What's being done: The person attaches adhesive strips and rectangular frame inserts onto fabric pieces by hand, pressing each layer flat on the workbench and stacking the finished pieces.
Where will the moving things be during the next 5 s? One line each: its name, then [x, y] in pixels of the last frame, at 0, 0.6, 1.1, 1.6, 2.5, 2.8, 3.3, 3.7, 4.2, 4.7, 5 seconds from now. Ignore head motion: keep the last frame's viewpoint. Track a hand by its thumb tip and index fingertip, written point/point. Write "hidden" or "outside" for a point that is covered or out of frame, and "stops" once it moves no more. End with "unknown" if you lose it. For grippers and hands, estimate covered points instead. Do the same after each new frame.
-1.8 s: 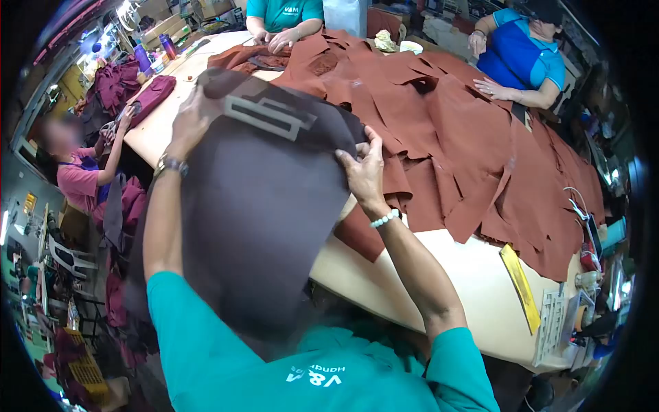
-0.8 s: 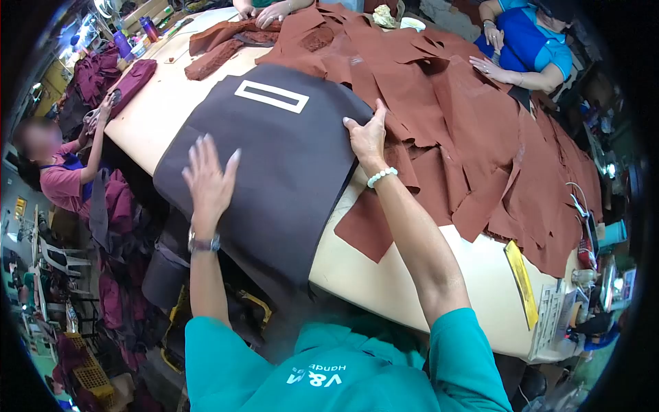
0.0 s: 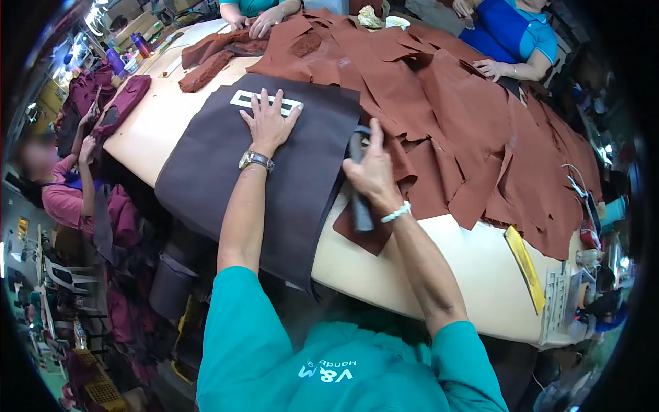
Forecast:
dark fabric panel: hidden [488, 389] [488, 389] [492, 381] [499, 392] [556, 365] [567, 184] [511, 274] [492, 311] [490, 298] [484, 297]
metal hammer: [359, 177] [308, 162] [311, 174] stops
right hand: [350, 162]/[381, 121] [306, 141]/[325, 118] [526, 340]/[537, 341] [475, 409]/outside [533, 406]/[528, 408] unknown

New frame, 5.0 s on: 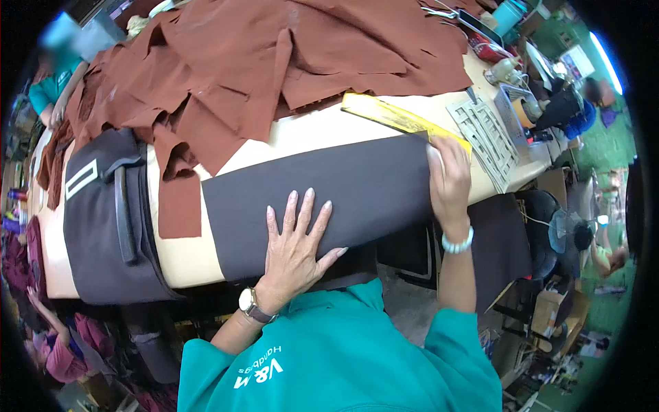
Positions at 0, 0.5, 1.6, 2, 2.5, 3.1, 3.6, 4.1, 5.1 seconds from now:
dark fabric panel: [321, 206] [332, 214] stops
yellow strip template: [407, 119] [405, 99] [313, 165] [332, 185] [332, 185] [325, 181] [331, 180] [327, 178] [324, 174]
right hand: [431, 151]/[434, 139] [413, 90]/[411, 83] [372, 138]/[356, 131] [312, 116]/[313, 99] [324, 134]/[327, 92] [415, 188]/[427, 167] [422, 186]/[433, 169] [407, 185]/[410, 171] [405, 184]/[409, 169]

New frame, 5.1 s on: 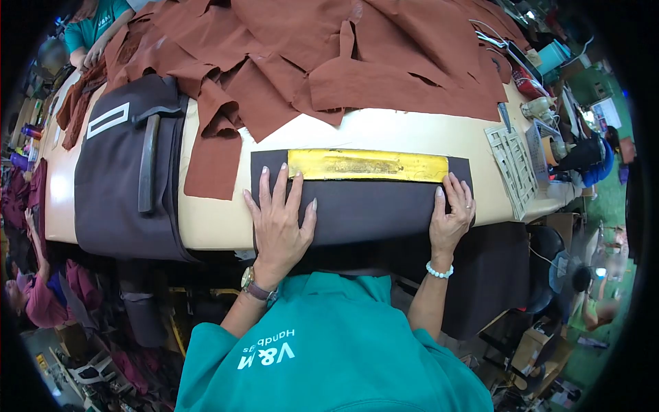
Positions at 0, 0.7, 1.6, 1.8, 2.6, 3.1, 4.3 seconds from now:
white rectangular frame insert: hidden hidden hidden hidden hidden [513, 167] [404, 193]
left hand: [309, 206]/[298, 175] [309, 205]/[300, 177] [308, 206]/[303, 176] [310, 206]/[303, 176] [332, 193]/[332, 167] [330, 190]/[334, 165] [315, 168]/[322, 153]
right hand: [439, 191]/[445, 177] [441, 191]/[448, 180] [441, 191]/[445, 179] [440, 191]/[444, 178] [494, 169]/[492, 160] [523, 192]/[526, 190] [455, 195]/[456, 181]

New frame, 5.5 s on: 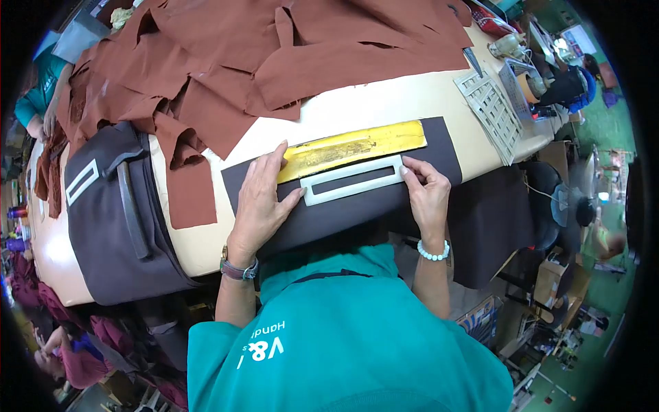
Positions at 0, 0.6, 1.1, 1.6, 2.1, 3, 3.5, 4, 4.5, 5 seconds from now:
dark fabric panel: [345, 204] [345, 204] [345, 204] [345, 204] [345, 204] [345, 204] [345, 204] [345, 204] [345, 204] [239, 266]
yellow strip template: [348, 148] [348, 148] [348, 148] [348, 148] [348, 148] [348, 148] [348, 148] [348, 148] [378, 87] [382, 87]
white rectangular frame insert: [352, 179] [351, 180] [357, 177] [352, 181] [350, 182] [352, 178] [352, 178] [352, 178] [352, 178] [224, 268]
left hand: [299, 191]/[285, 141] [298, 192]/[285, 141] [298, 218]/[309, 196] [315, 249]/[309, 194] [299, 253]/[307, 198] [301, 246]/[310, 192] [322, 247]/[311, 193] [318, 244]/[295, 201] [270, 226]/[242, 203] [162, 338]/[130, 320]
right hand: [403, 169]/[407, 158] [402, 166]/[413, 155] [303, 231]/[310, 185] [358, 203]/[393, 157] [371, 201]/[397, 157] [309, 228]/[329, 172] [336, 207]/[379, 160] [403, 157]/[433, 134] [431, 99]/[447, 86] [394, 108]/[396, 109]

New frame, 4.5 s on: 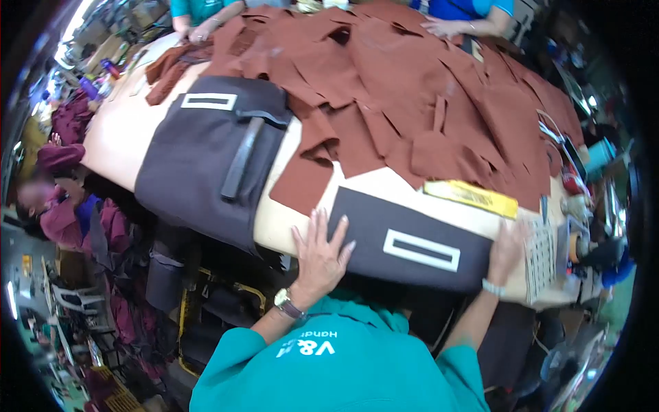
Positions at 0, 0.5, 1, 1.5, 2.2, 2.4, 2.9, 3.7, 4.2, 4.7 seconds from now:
dark fabric panel: [396, 247] [348, 252] [208, 187] [207, 154] [214, 160] stops
dark fabric panel: [505, 345] [505, 345] [505, 345] [505, 345] [505, 345] [505, 345] [505, 345] [505, 345] [488, 346] [493, 354]
metal hammer: [243, 154] [243, 154] hidden hidden [278, 120] [260, 130] [302, 139] [253, 153] stops
white rectangular frame insert: [421, 250] [337, 246] [188, 115] [206, 97] stops
left hand: [350, 246]/[343, 217] [221, 262]/[210, 227] [133, 131]/[128, 113] [205, 109]/[188, 100] [233, 104]/[217, 90] unknown
right hand: [501, 224]/[517, 220] [487, 214]/[488, 215] [276, 117]/[271, 96] [278, 100]/[272, 85] [283, 121]/[285, 90] [272, 124]/[272, 94] [317, 89]/[319, 59] [509, 249]/[524, 243] [472, 377]/[468, 387] [514, 384]/[509, 387]

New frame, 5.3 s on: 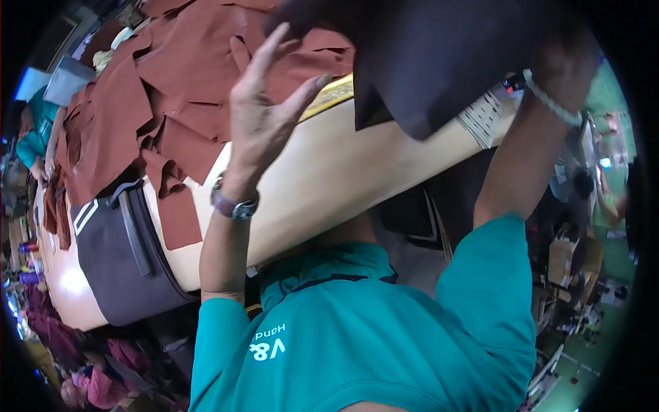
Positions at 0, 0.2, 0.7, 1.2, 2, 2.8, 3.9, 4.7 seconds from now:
dark fabric panel: [443, 57] [418, 115] [321, 151] [311, 158] [295, 194] stops
yellow strip template: [329, 96] [329, 96] [329, 96] [329, 96] [332, 96] [371, 91] [310, 169] [300, 162]
left hand: [333, 93]/[281, 26] [308, 116]/[211, 47] [286, 292]/[284, 260] [309, 222]/[290, 184] unknown

